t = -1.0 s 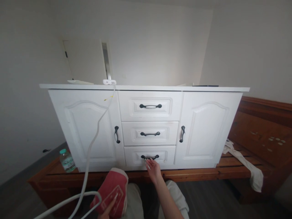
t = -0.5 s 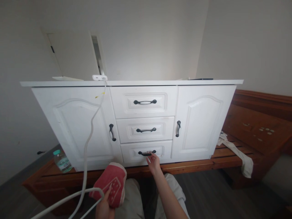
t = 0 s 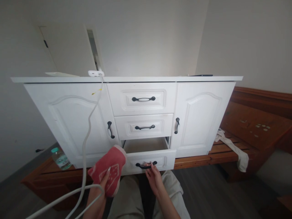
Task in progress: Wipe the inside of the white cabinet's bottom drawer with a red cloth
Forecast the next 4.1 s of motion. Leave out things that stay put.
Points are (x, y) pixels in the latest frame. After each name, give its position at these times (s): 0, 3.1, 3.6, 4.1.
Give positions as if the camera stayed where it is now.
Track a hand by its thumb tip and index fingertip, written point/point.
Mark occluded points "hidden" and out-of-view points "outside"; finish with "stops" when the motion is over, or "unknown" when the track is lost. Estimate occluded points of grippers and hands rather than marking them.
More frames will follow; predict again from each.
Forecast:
red patterned cloth: (109, 170) (138, 172) (134, 152) (130, 173)
white drawer with black handle: (146, 162) (147, 184) stops
left hand: (110, 171)/(109, 166) (132, 183)/(134, 183) (133, 156)/(136, 156) (130, 176)/(129, 177)
right hand: (152, 165)/(151, 164) (155, 193)/(153, 190) stops

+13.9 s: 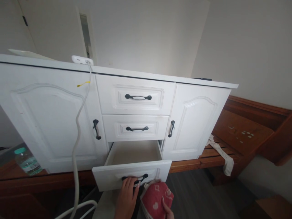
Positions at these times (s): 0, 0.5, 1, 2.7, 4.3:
red patterned cloth: (157, 200) hidden hidden hidden (118, 181)
white drawer with black handle: (134, 175) (131, 195) (134, 195) stops
left hand: (138, 185)/(139, 180) (137, 215)/(139, 203) outside (134, 214)/outside (132, 213)/outside

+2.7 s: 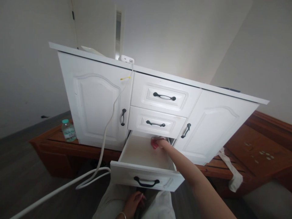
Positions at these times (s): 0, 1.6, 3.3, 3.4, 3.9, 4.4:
red patterned cloth: hidden (136, 162) hidden (167, 168) (176, 179) (187, 189)
white drawer with black handle: (146, 178) (146, 178) (146, 178) (146, 178) (148, 178) (148, 162)
left hand: (144, 193)/(145, 200) (143, 192)/(144, 199) (143, 192)/(144, 198) (143, 192)/(145, 199) (146, 192)/(147, 194) (150, 168)/(152, 168)

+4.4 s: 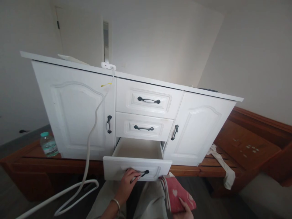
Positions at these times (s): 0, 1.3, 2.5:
red patterned cloth: (178, 194) (151, 194) (145, 201)
white drawer with black handle: (137, 170) (140, 150) (140, 149)
left hand: (139, 176)/(141, 175) (143, 149)/(142, 152) (127, 189)/(120, 198)
right hand: (181, 195)/(180, 187) (158, 193)/(153, 191) (154, 195)/(146, 193)

